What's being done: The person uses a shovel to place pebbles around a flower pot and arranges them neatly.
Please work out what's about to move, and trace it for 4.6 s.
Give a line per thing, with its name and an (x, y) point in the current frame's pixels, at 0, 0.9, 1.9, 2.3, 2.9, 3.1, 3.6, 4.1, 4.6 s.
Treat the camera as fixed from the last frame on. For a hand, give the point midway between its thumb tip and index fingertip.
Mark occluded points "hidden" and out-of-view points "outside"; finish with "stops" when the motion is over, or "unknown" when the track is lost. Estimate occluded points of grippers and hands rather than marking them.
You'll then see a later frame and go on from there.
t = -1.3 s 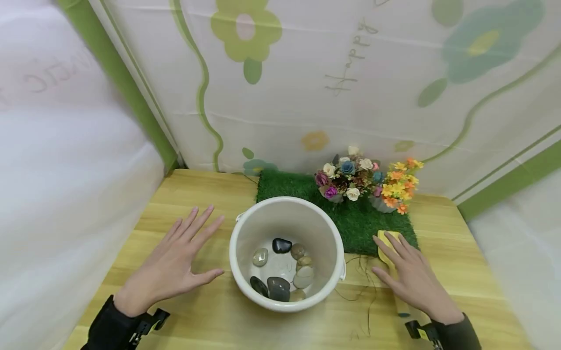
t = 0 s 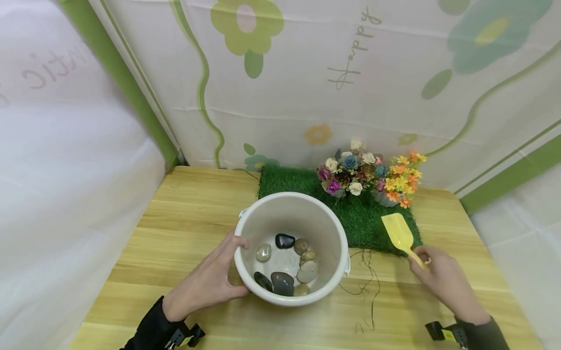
yellow toy shovel: (403, 241) (343, 213) (292, 232) (291, 239) (290, 248) (288, 248) (285, 250) (285, 250) (281, 254)
right hand: (413, 260) (364, 228) (316, 236) (308, 238) (303, 243) (300, 241) (300, 245) stops

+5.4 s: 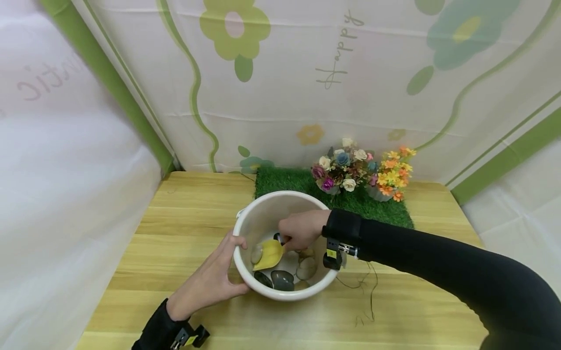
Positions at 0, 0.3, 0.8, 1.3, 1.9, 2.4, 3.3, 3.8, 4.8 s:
yellow toy shovel: (273, 253) (273, 253) (276, 249) (278, 248) (283, 240) (300, 232) (367, 208) (395, 210) (416, 220)
pale grey pebble: (256, 255) (254, 255) (253, 251) (254, 251) (257, 241) (272, 231) (339, 198) (372, 197) (399, 208)
right hand: (291, 251) (293, 250) (295, 250) (297, 247) (305, 241) (320, 232) (396, 216) (425, 221) (442, 233)

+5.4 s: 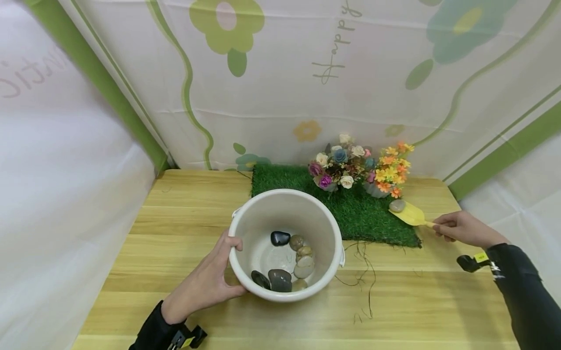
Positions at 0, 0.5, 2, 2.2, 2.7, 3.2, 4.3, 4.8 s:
yellow toy shovel: (415, 217) (417, 217) (403, 181) (387, 180) (344, 187) (310, 203) (292, 260) (294, 270)
right hand: (437, 230) (440, 230) (435, 198) (421, 194) (373, 194) (333, 206) (305, 250) (306, 263)

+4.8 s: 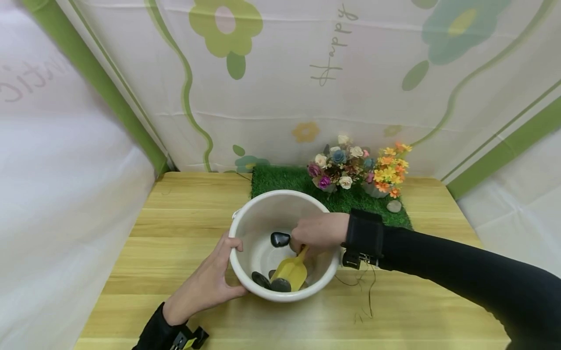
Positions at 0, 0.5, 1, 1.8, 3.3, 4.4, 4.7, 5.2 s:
yellow toy shovel: (294, 270) (292, 270) (292, 269) (290, 269) (283, 268) (283, 269) (282, 267) (284, 261)
dark grey round pebble: (280, 286) (280, 285) (280, 285) (280, 285) (268, 288) (273, 285) (271, 283) (269, 280)
right hand: (305, 263) (307, 260) (307, 260) (306, 257) (297, 255) (300, 255) (296, 257) (298, 246)

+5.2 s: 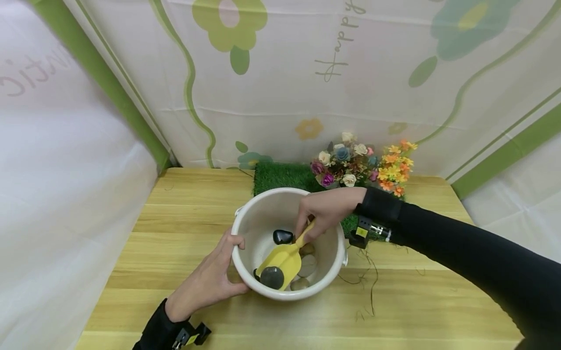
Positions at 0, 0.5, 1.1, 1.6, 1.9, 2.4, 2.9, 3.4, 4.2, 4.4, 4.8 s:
yellow toy shovel: (287, 260) (288, 255) (294, 240) (330, 219) (358, 209) (392, 208) (408, 215) (407, 216) (404, 215) (406, 216) (426, 215)
dark grey round pebble: (272, 278) (269, 273) (272, 257) (304, 227) (332, 209) (370, 202) (388, 208) (388, 209) (381, 206) stops
right hand: (301, 244) (306, 239) (319, 227) (361, 214) (392, 209) (427, 214) (439, 224) (435, 225) (430, 223) (432, 224) (456, 226)

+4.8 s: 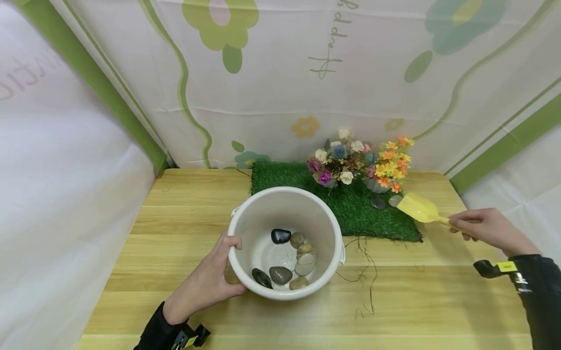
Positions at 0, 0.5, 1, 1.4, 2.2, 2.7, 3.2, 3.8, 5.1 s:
yellow toy shovel: (424, 211) (435, 186) (366, 191) (333, 198) (281, 230) (275, 247) (272, 259) stops
right hand: (455, 222) (469, 205) (404, 194) (367, 198) (301, 220) (293, 230) (286, 240) (285, 244) (290, 247)

